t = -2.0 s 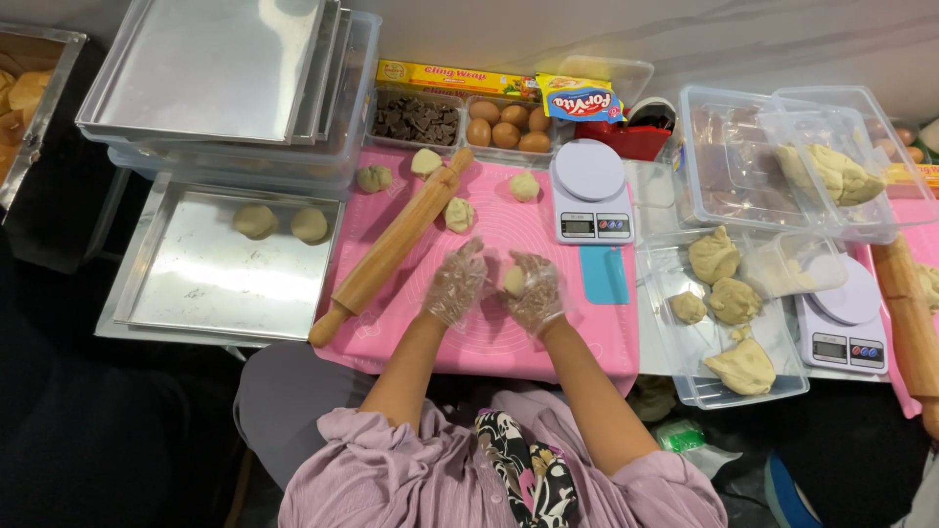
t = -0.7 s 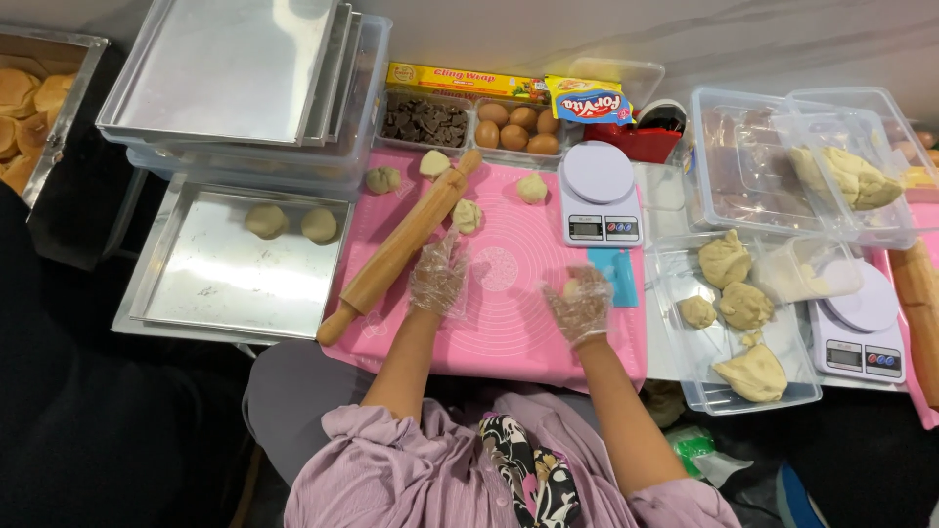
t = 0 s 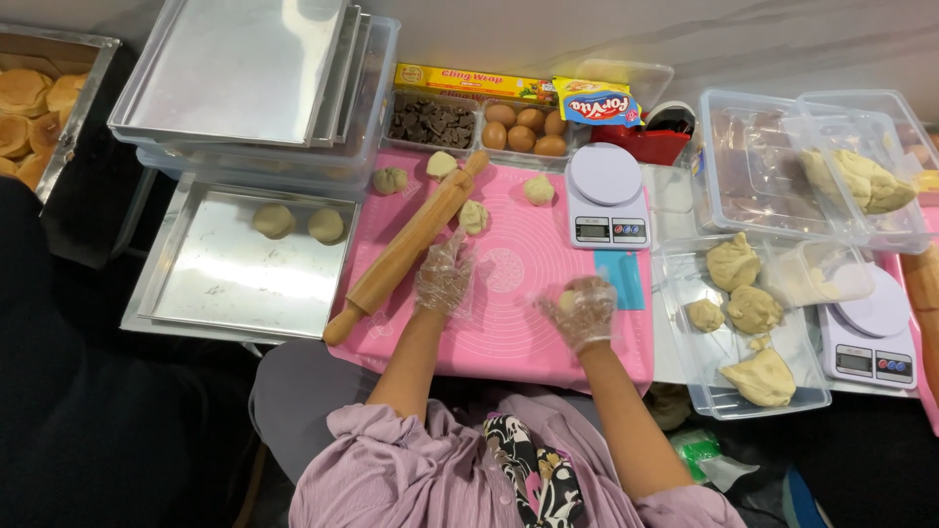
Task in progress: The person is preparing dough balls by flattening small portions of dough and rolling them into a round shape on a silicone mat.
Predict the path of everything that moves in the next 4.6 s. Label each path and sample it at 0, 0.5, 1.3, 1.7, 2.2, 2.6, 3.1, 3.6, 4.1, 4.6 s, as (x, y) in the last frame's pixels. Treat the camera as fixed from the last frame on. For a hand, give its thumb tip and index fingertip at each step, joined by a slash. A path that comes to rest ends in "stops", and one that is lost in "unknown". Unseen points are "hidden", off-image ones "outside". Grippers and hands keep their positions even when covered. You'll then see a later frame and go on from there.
small round dough ball: (571, 301) (569, 291) (551, 291) (555, 289) (532, 298) (546, 303) (564, 308) (572, 287) (561, 299) (549, 312)
right hand: (533, 304)/(560, 292) (548, 286)/(561, 276) (521, 295)/(539, 274) (526, 292)/(544, 269) (514, 309)/(522, 287) (519, 324)/(519, 310) (533, 309)/(548, 299) (538, 290)/(555, 279) (518, 315)/(529, 286) (525, 321)/(538, 299)

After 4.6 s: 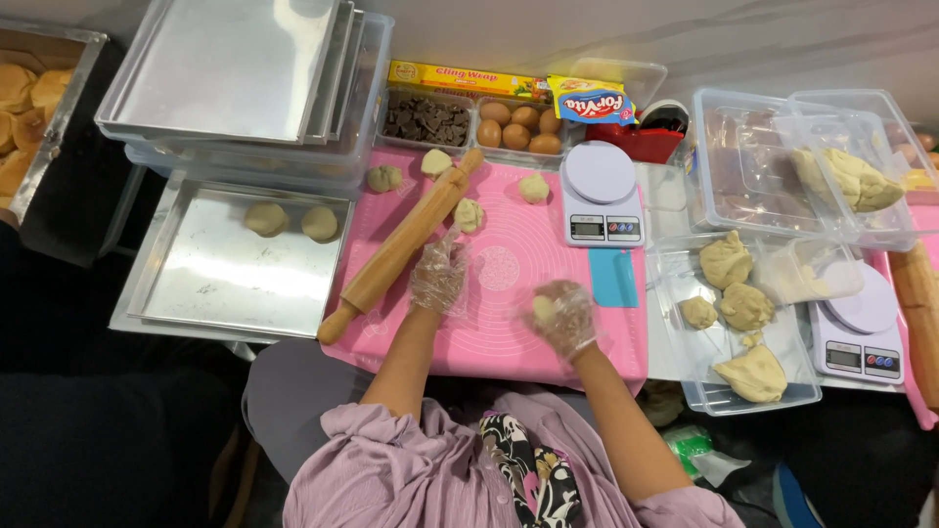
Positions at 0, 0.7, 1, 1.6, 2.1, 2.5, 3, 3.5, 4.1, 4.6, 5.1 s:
small round dough ball: (544, 308) (531, 285) (532, 284) (531, 288) (531, 283) (526, 284) stops
left hand: (457, 257)/(455, 230) (488, 263)/(484, 240) (500, 268)/(507, 251) (506, 290)/(517, 252) (497, 267)/(505, 250) (496, 265)/(505, 246) (502, 280)/(509, 246) (516, 290)/(521, 252) (507, 290)/(517, 256) (507, 276)/(510, 249) (507, 293)/(508, 259)
right hand: (521, 318)/(533, 295) (507, 312)/(549, 260) (513, 305)/(533, 266) (515, 305)/(542, 258) (512, 300)/(538, 259) (526, 302)/(547, 260) (522, 299)/(533, 267) (518, 304)/(541, 263) (513, 302)/(546, 267) (519, 294)/(542, 262) (512, 298)/(540, 268)

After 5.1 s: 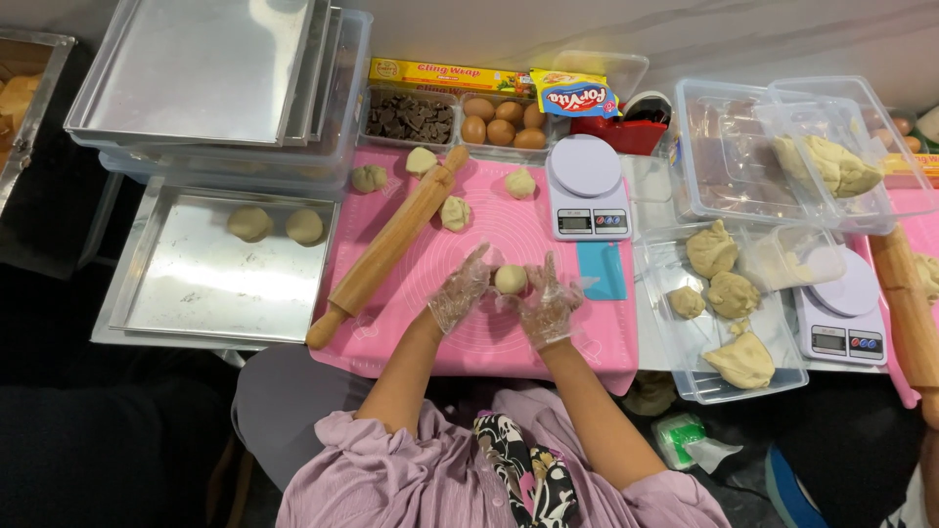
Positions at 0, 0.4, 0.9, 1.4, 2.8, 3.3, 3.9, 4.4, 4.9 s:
left hand: (496, 291)/(496, 257) (481, 264)/(486, 237) (487, 280)/(487, 240) (480, 271)/(488, 242) (508, 299)/(507, 251) (484, 258)/(488, 237) (486, 274)/(489, 243) (489, 273)/(499, 244) (507, 295)/(503, 264)
right hand: (502, 296)/(529, 265) (499, 297)/(515, 263) (508, 299)/(527, 257) (510, 298)/(526, 263) (509, 300)/(522, 270) (502, 301)/(531, 263) (513, 313)/(530, 265) (502, 299)/(533, 260) (510, 300)/(529, 278)

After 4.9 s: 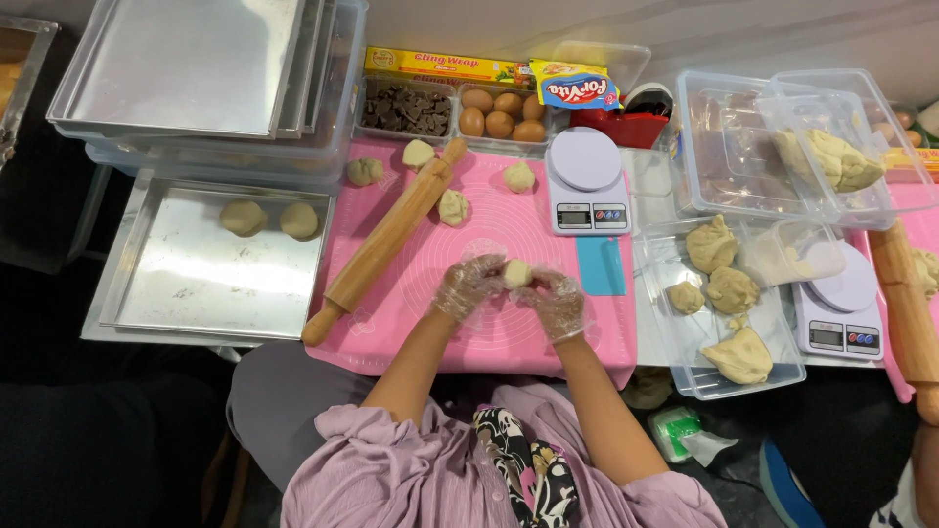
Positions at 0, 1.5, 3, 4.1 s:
left hand: (506, 289)/(501, 258) (499, 289)/(495, 278) (499, 291)/(504, 253) (443, 257)/(454, 237)
right hand: (508, 294)/(528, 272) (524, 297)/(525, 290) (502, 302)/(527, 255) (500, 305)/(504, 288)

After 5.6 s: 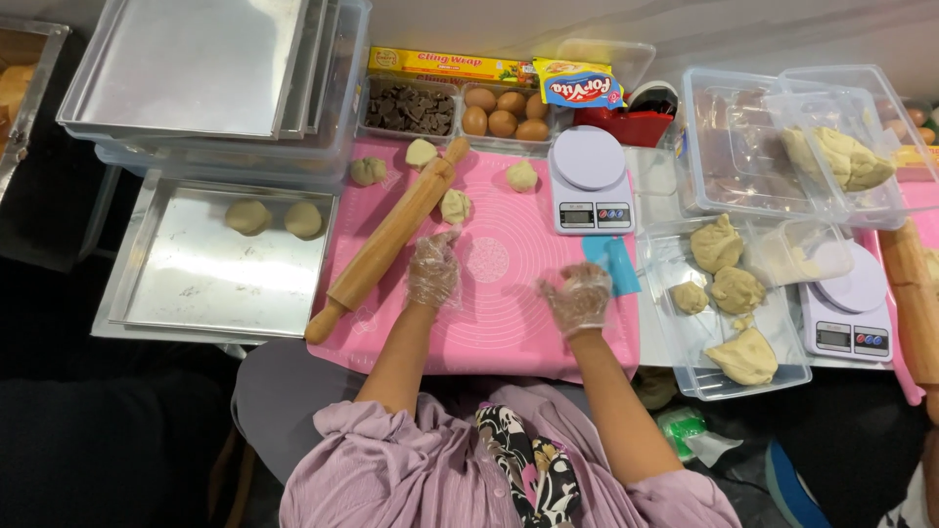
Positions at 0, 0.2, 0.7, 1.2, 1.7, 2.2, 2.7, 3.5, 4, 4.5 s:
small round dough ball: hidden hidden (558, 295) (558, 270) (559, 282) (561, 293) (543, 284) (521, 291) (562, 291) hidden
right hand: (533, 288)/(554, 278) (517, 301)/(521, 281) (523, 300)/(544, 281) (527, 276)/(544, 259) (513, 309)/(514, 289) (527, 299)/(549, 278) (522, 290)/(531, 273) (515, 300)/(519, 270) (519, 296)/(542, 286) (522, 272)/(532, 254)

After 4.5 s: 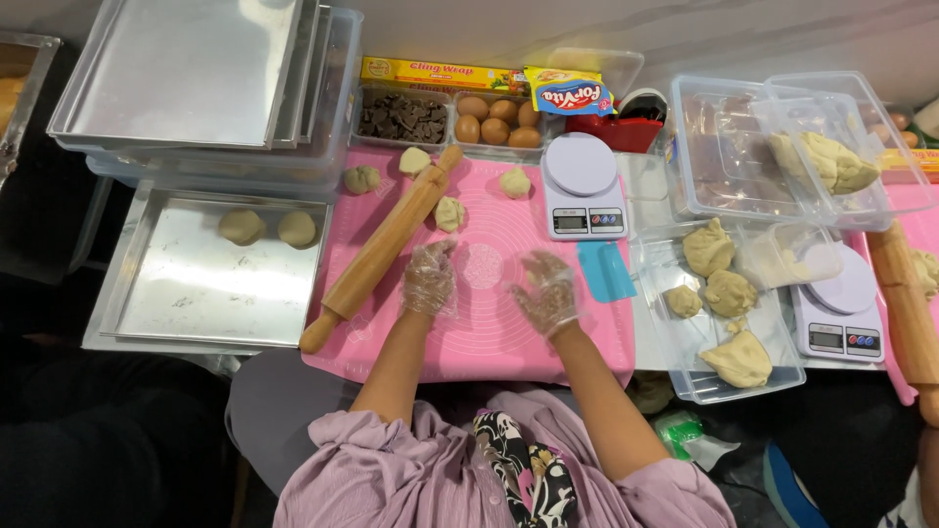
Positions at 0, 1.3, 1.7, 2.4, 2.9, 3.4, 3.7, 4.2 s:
left hand: (443, 260)/(454, 244) (519, 250)/(520, 249) (504, 288)/(509, 256) (462, 257)/(475, 238) (463, 260)/(477, 240) (483, 278)/(490, 247) (505, 294)/(508, 261) (513, 304)/(507, 252)
right hand: (516, 278)/(525, 260) (499, 314)/(544, 268) (497, 308)/(542, 268) (499, 289)/(525, 250) (498, 304)/(504, 262) (497, 309)/(522, 263) (500, 311)/(533, 263) (507, 304)/(520, 266)

